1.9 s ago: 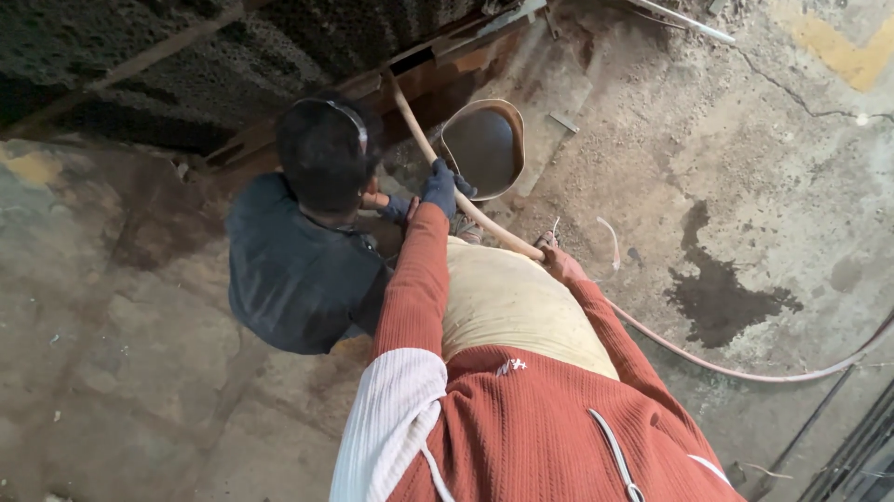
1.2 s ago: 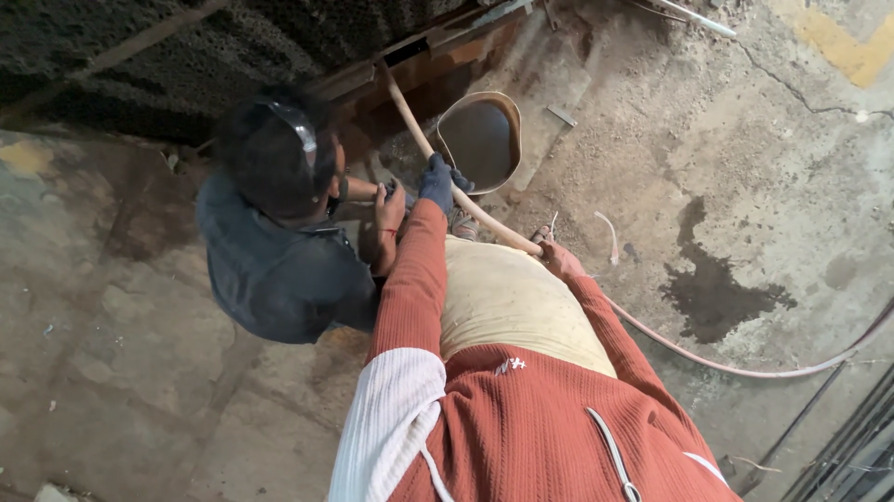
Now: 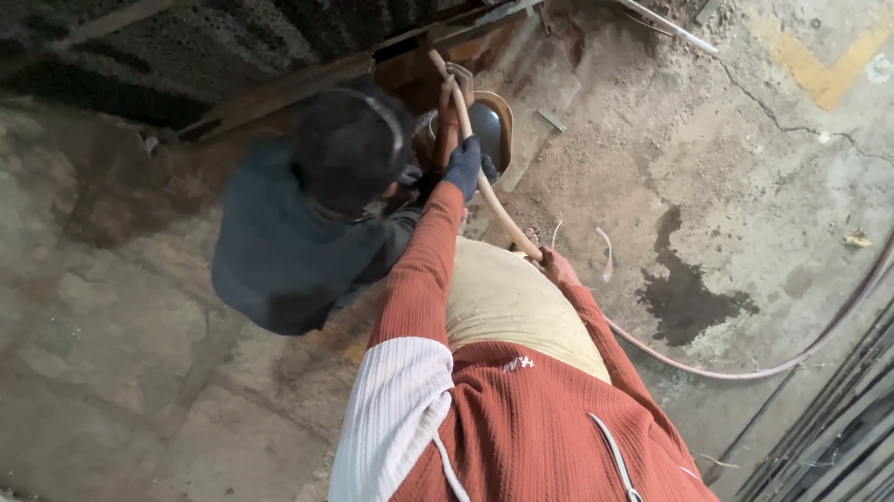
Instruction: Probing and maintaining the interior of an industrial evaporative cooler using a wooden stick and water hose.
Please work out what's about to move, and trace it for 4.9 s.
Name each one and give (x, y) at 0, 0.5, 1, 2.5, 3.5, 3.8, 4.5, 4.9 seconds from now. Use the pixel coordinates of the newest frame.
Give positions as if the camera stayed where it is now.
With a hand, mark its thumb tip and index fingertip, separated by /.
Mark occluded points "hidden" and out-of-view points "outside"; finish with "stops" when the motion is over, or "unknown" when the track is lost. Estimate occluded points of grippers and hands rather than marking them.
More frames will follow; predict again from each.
pinkish-beige water hose: (503, 218) (504, 215) (503, 214) (501, 223) (502, 230) (499, 234) stops
left hand: (475, 133)/(483, 145) (487, 141)/(487, 152) (487, 150)/(485, 162) (466, 173)/(467, 180) (462, 172)/(465, 182) stops
right hand: (526, 258)/(536, 258) (524, 260)/(536, 259) (521, 259)/(526, 253) (526, 262)/(527, 250) (533, 264)/(534, 254) (530, 268)/(534, 259) (536, 274)/(532, 258) (532, 277)/(530, 262)

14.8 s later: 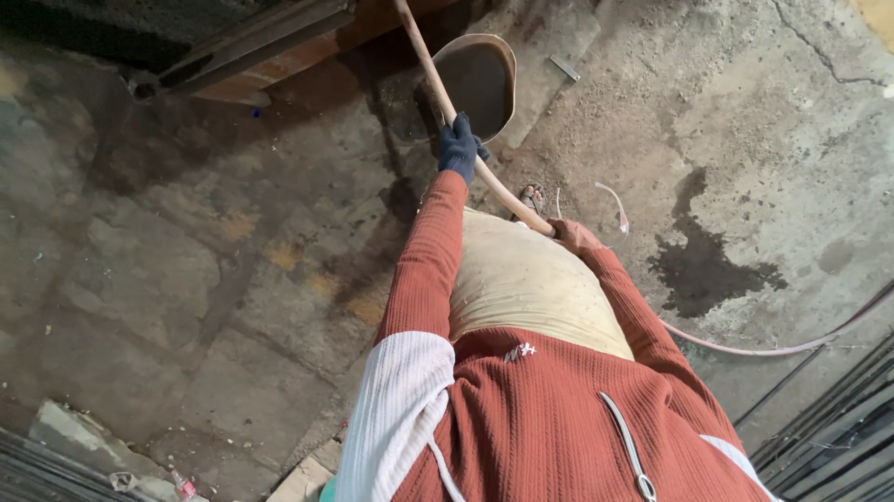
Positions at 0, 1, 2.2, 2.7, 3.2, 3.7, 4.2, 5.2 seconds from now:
left hand: (463, 110)/(467, 122) (457, 100)/(452, 95) (457, 96)/(457, 98) (452, 104)/(451, 103) (450, 105)/(451, 103) (451, 105)/(450, 107) stops

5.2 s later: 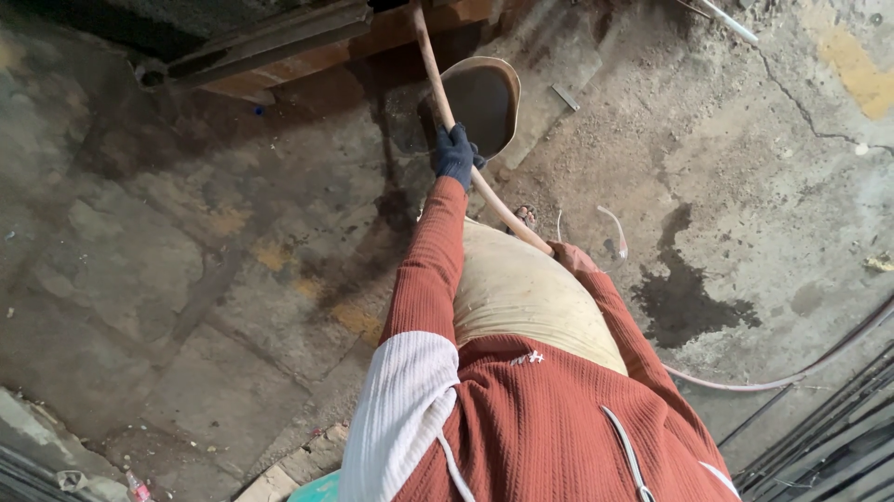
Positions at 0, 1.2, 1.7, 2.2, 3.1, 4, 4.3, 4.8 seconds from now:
pinkish-beige water hose: (504, 213) (506, 214) (512, 217) (521, 218) (511, 207) (490, 193) (497, 207) (493, 222)
left hand: (458, 123)/(459, 125) (463, 123)/(464, 127) (475, 124)/(477, 133) (489, 124)/(490, 134) (472, 89)/(480, 98) (450, 81)/(449, 81) (456, 93)/(461, 93) (451, 107)/(457, 115)

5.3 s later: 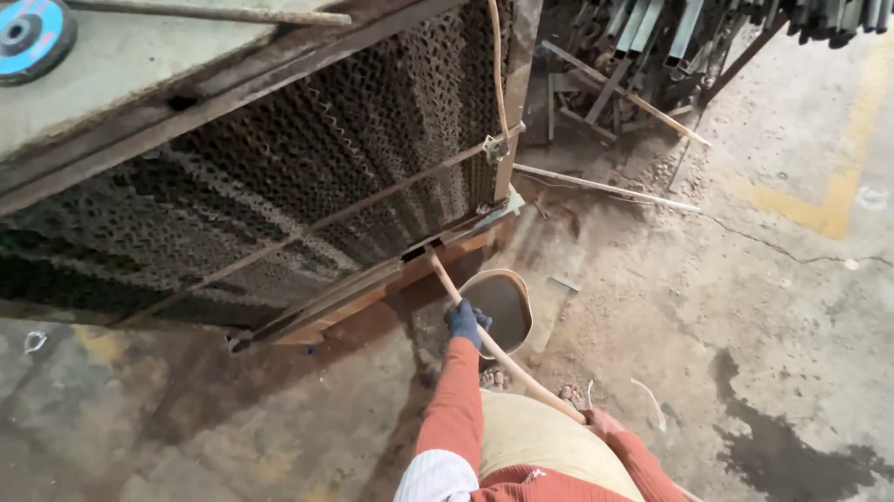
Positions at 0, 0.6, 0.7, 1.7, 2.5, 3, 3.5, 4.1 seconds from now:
pinkish-beige water hose: (527, 378) (524, 374) (528, 371) (524, 359) (520, 368) (516, 364) stops
left hand: (464, 295)/(470, 301) (462, 295)/(469, 301) (463, 292)/(469, 299) (461, 282)/(470, 289) (449, 291)/(457, 295) stops
right hand: (569, 426)/(574, 420) (569, 420)/(572, 413) (575, 415)/(578, 407) (575, 406)/(576, 393) (574, 411)/(574, 395) (572, 407)/(572, 389) stops

